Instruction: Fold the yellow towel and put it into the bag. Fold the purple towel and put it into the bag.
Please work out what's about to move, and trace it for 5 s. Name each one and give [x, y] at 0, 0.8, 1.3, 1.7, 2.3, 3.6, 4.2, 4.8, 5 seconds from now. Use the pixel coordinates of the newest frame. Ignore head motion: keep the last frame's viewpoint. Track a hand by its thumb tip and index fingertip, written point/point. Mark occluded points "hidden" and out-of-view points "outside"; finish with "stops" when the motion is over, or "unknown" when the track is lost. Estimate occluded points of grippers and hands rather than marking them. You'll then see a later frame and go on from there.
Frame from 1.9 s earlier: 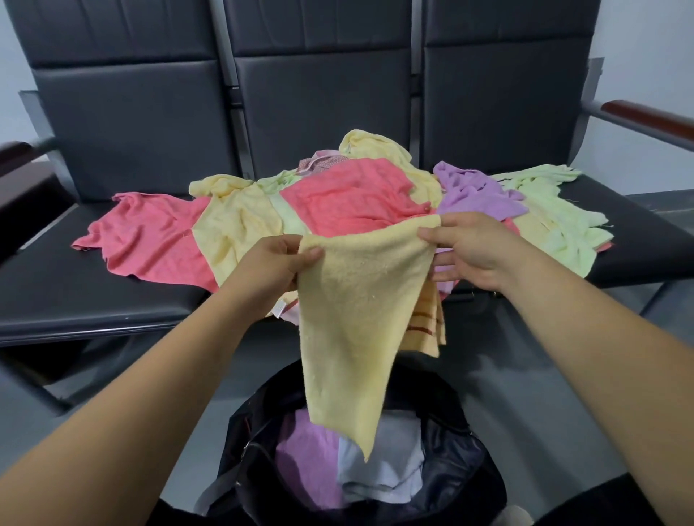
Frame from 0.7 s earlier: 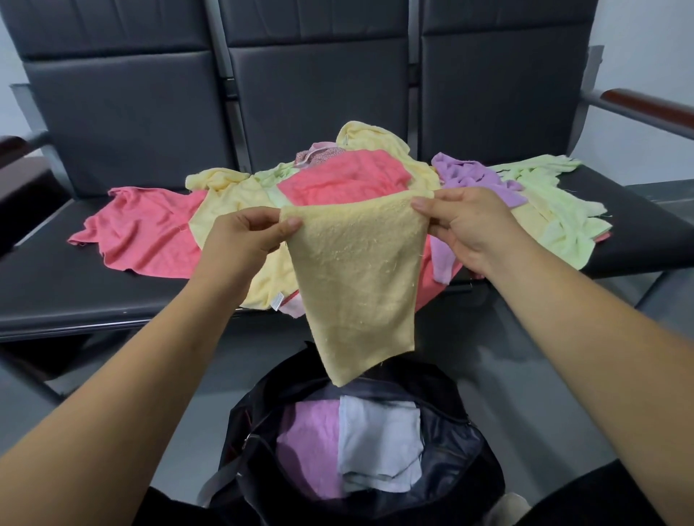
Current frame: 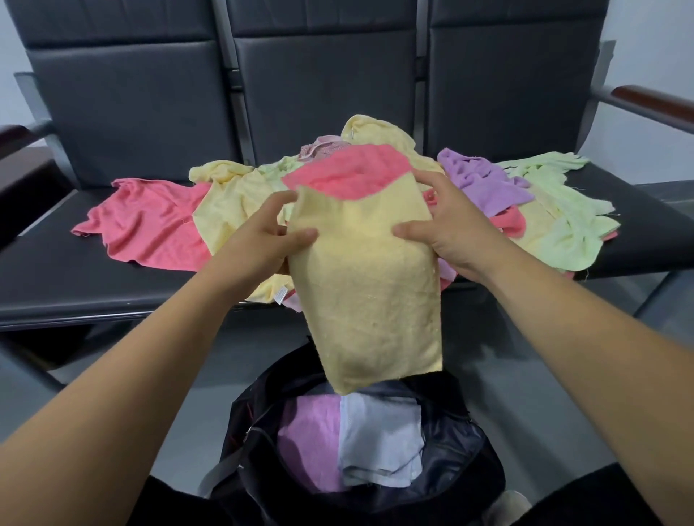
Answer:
yellow towel: [369, 282] [356, 288] [360, 291] [350, 317] [350, 290] [342, 409] [308, 409] [305, 424] [303, 425]
left hand: [315, 229]/[306, 192] [316, 237]/[322, 234] [322, 257]/[322, 259] [323, 247]/[323, 237] [320, 245]/[319, 236] [318, 379]/[313, 380] [290, 418]/[275, 412] [273, 429]/[268, 425] [290, 401]/[283, 411]
right hand: [388, 230]/[404, 171] [386, 247]/[393, 234] [382, 251]/[386, 244] [383, 240]/[371, 227] [387, 248]/[389, 234] [374, 387]/[374, 386] [326, 423]/[336, 422] [338, 439]/[341, 444] [346, 399]/[347, 399]

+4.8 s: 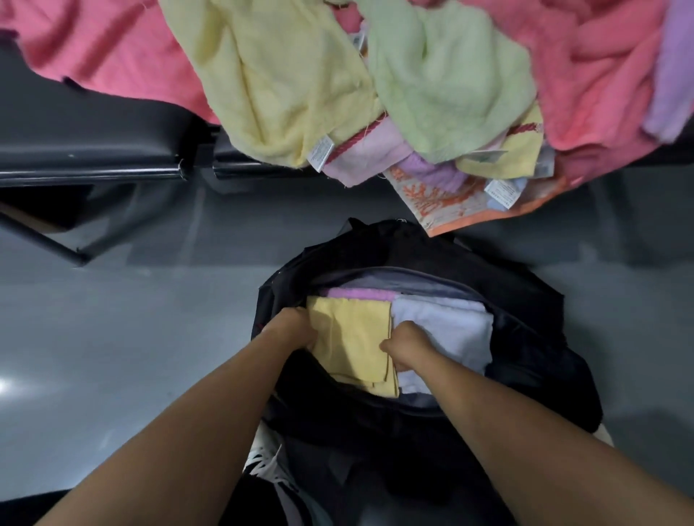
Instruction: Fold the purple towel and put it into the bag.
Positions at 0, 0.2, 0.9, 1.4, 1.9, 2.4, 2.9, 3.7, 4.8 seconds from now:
yellow towel: [351, 343] [340, 374] stops
purple towel: [674, 76] [674, 76] [674, 76] outside hidden hidden [428, 144] [446, 214] [416, 218]
left hand: [309, 329]/[302, 320] [331, 307]/[321, 316] [448, 30]/outside [457, 122]/[476, 49] unknown
right hand: [385, 345]/[388, 350] [404, 310]/[406, 312] [673, 10]/outside outside unknown

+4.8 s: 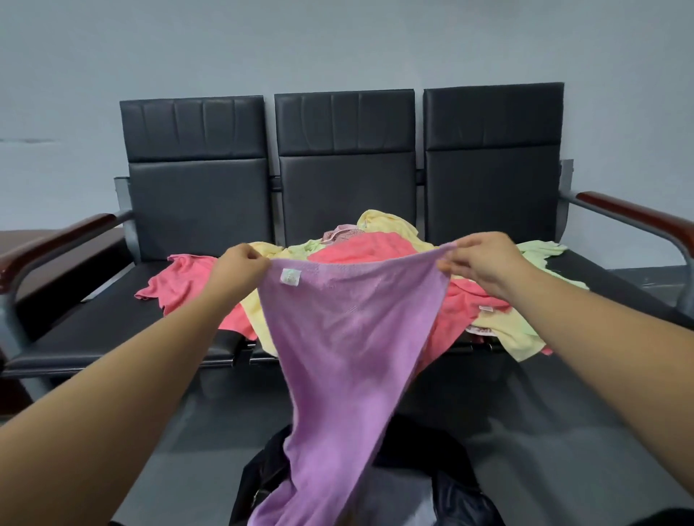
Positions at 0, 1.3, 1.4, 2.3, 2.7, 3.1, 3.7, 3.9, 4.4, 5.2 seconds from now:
purple towel: [345, 374] [348, 415] [339, 419] [352, 407] [353, 334] [368, 292] [386, 339] [374, 364] [369, 378] [381, 360]
left hand: [266, 265]/[265, 269] [330, 305]/[328, 309] [340, 304]/[334, 309] [323, 295]/[287, 303] [323, 196]/[312, 212] [324, 142]/[317, 142] [329, 194]/[334, 203] [351, 226]/[362, 232] [329, 279]/[340, 287] [358, 285]/[370, 286]
right hand: [446, 259]/[446, 253] [359, 290]/[377, 299] [335, 314]/[367, 322] [396, 306]/[398, 303] [413, 204]/[414, 211] [447, 132]/[438, 138] [428, 186]/[422, 186] [407, 254]/[393, 246] [401, 276]/[402, 285] [404, 279]/[375, 325]

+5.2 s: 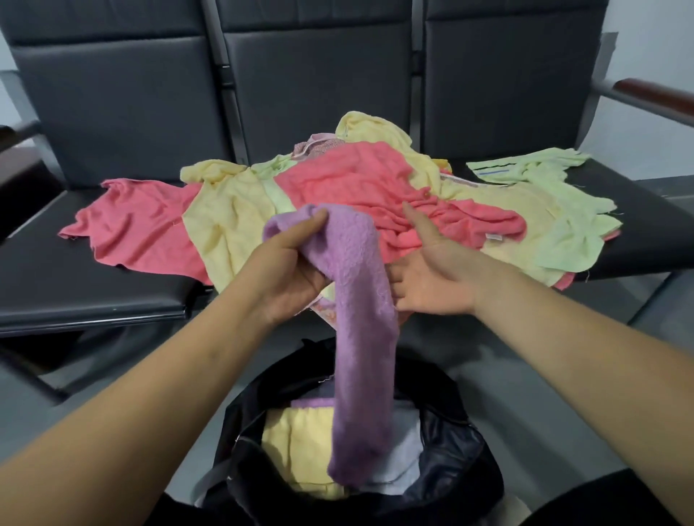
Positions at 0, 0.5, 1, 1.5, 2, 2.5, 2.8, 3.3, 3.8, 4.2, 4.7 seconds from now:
purple towel: [360, 325] [379, 331] [369, 326] [349, 306] [352, 289] [352, 290] [348, 308] [358, 294] [353, 292] [347, 292] [349, 285]
left hand: [328, 218]/[346, 219] [349, 247]/[355, 254] [363, 304]/[371, 310] [318, 217]/[338, 222] [295, 215]/[308, 208] [296, 217]/[308, 215] [280, 216]/[286, 230] [293, 225]/[291, 239] [290, 222]/[290, 227] [295, 228]/[299, 224] [283, 208]/[287, 210]
right hand: [395, 206]/[356, 269] [366, 249]/[347, 251] [380, 249]/[375, 233] [375, 241]/[350, 243] [400, 203]/[383, 195] [411, 199]/[399, 190] [401, 227]/[395, 225] [409, 216]/[414, 212] [409, 214]/[413, 210] [405, 223]/[394, 210] [410, 208]/[422, 191]

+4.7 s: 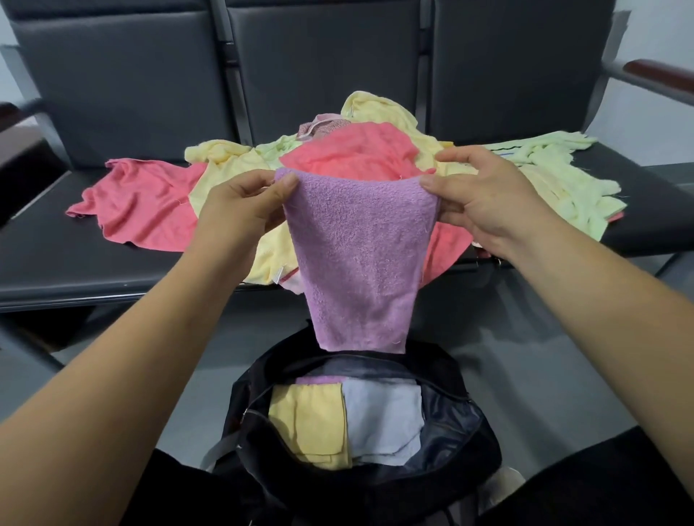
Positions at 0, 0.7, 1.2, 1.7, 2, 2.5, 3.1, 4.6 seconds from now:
purple towel: [359, 258] [371, 272] [398, 293] [383, 266] [379, 244] [360, 259] [373, 247] [382, 388]
left hand: [296, 180]/[299, 182] [332, 210]/[338, 170] [374, 299]/[376, 288] [346, 196]/[382, 203] [330, 204]/[339, 179] [330, 201]/[334, 202] [321, 205]/[329, 195] [352, 367]/[348, 344]
right hand: [420, 183]/[431, 166] [398, 188]/[395, 183] [396, 176]/[412, 187] [448, 167]/[392, 195] [389, 208]/[367, 204] [400, 207]/[383, 205] [417, 189]/[397, 187] [410, 382]/[404, 364]

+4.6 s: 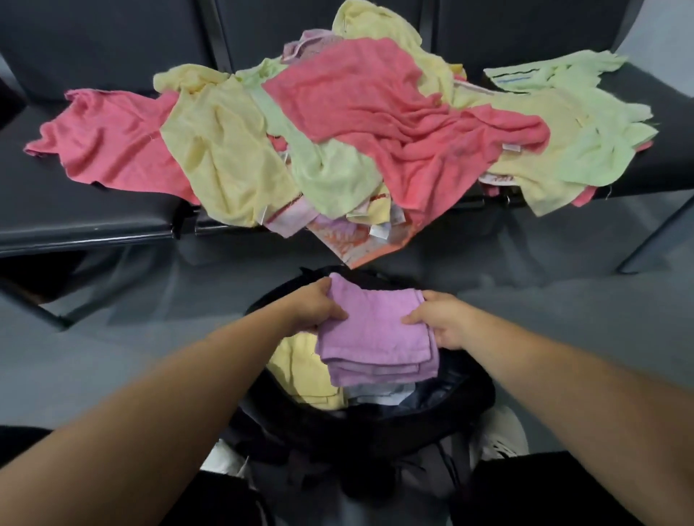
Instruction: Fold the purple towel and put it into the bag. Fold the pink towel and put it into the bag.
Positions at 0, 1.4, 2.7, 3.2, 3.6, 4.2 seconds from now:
purple towel: [376, 332] [390, 354] stops
pink towel: [396, 121] [396, 121] [382, 96] [394, 116] [411, 63] [499, 161]
left hand: [346, 312]/[342, 289] [351, 253]/[349, 260] [343, 183]/[338, 166] outside/[359, 43] outside unknown
right hand: [406, 326]/[401, 309] [396, 258]/[398, 264] [433, 156]/[425, 166] [382, 81]/[436, 89] [463, 12]/[473, 31] unknown

